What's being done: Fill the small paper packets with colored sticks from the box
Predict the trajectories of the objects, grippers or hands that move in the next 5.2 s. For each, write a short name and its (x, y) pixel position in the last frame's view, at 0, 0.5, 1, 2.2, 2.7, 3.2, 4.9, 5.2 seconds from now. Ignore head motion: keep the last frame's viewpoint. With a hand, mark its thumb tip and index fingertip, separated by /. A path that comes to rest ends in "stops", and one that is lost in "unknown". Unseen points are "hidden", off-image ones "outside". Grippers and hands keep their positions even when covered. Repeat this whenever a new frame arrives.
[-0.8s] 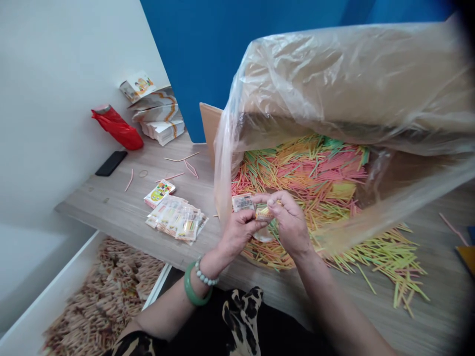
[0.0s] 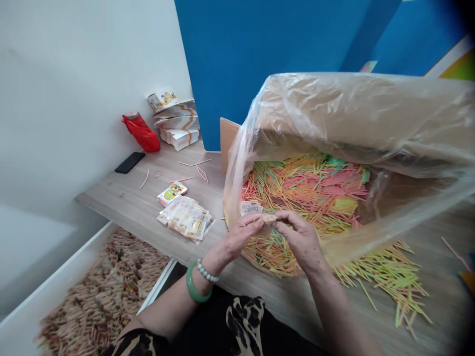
small printed paper packet: (267, 223) (250, 248) (227, 272) (197, 225) hidden hidden hidden hidden
stack of filled paper packets: (186, 217) (186, 217) (186, 217) (187, 219) (191, 218) (192, 219) (194, 228) (187, 232)
left hand: (265, 221)/(274, 222) (250, 235)/(256, 234) (215, 234)/(218, 241) (172, 210)/(164, 211) (179, 213)/(173, 210) (191, 215)/(187, 208) unknown
right hand: (273, 221)/(272, 220) (251, 238)/(252, 240) (240, 263)/(235, 262) (200, 226)/(204, 234) (197, 225)/(208, 228) (198, 224)/(206, 222) (189, 235)/(197, 222) (187, 243)/(194, 228)

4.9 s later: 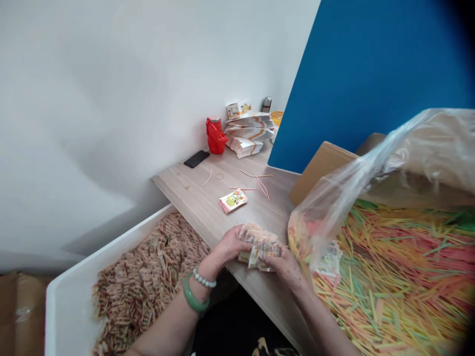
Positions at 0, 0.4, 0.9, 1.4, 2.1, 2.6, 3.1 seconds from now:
stack of filled paper packets: (258, 246) (255, 249) (258, 245) (253, 255) (150, 287) (138, 276) (146, 249)
right hand: (259, 255)/(261, 240) (259, 264)/(263, 247) (261, 258)/(261, 234) (250, 267)/(249, 242) (150, 304)/(161, 280) unknown

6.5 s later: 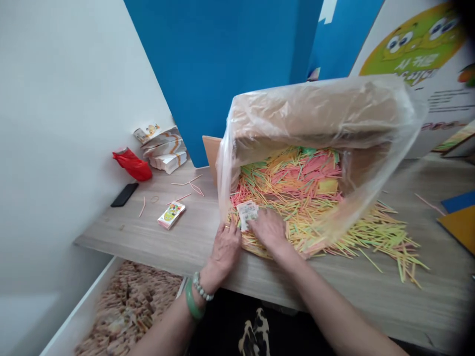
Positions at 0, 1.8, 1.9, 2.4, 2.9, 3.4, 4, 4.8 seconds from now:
small printed paper packet: (249, 215) (264, 217) (264, 216) (255, 217) (274, 219) (259, 218) (263, 220) (267, 216)
bunch of colored sticks: hidden hidden hidden (293, 196) (296, 201) (299, 207) (275, 218) (284, 205)
left hand: (238, 234)/(240, 234) (271, 212)/(270, 217) (272, 212)/(271, 218) (262, 210)/(258, 209) (286, 224)/(288, 226) (266, 212)/(261, 214) (266, 217)/(263, 224) (274, 224)/(261, 233)
right hand: (253, 220)/(259, 217) (311, 190)/(304, 190) (311, 190)/(304, 189) (290, 194)/(288, 196) (266, 220)/(264, 221) (293, 202)/(296, 207) (271, 222)/(269, 224) (287, 188)/(289, 191)

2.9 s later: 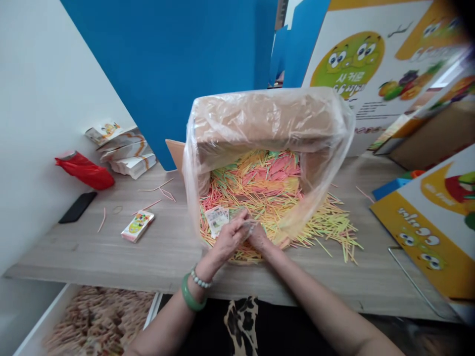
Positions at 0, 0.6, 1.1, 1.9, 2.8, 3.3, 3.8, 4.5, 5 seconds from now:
small printed paper packet: (241, 222) (227, 223) (232, 223) (235, 220) (235, 230) (234, 228) (239, 221) (233, 219) (208, 255)
bunch of colored sticks: (261, 203) (264, 209) (244, 220) (247, 210) (242, 216) (239, 216) hidden hidden hidden
left hand: (252, 227)/(255, 228) (233, 217)/(230, 218) (235, 222)/(232, 228) (242, 227)/(230, 238) (242, 228)/(238, 234) (241, 222)/(238, 233) (244, 213)/(248, 219) (233, 211)/(240, 213) (210, 246)/(213, 246)
right hand: (236, 223)/(235, 223) (259, 205)/(262, 208) (241, 225)/(239, 226) (249, 193)/(251, 196) (245, 204)/(247, 206) (235, 209)/(237, 212) (242, 199)/(239, 204) (242, 219)/(245, 223) (214, 252)/(223, 257)

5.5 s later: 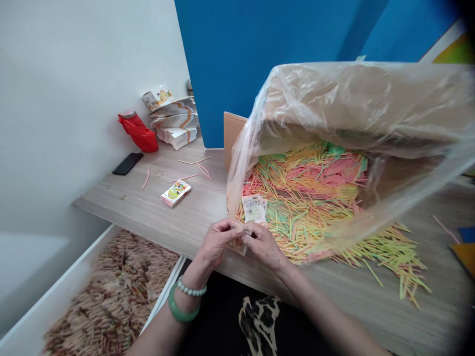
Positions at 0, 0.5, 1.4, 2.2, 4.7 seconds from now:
small printed paper packet: (238, 240) (206, 221) stops
small printed paper packet: hidden (253, 209) (258, 209) (263, 213) hidden
left hand: (241, 230)/(239, 231) (208, 210)/(208, 209) (256, 212)/(261, 212) (274, 213)/(266, 206) unknown
right hand: (239, 235)/(244, 239) (255, 213)/(262, 213) (262, 211)/(266, 210) (303, 205)/(304, 203) unknown

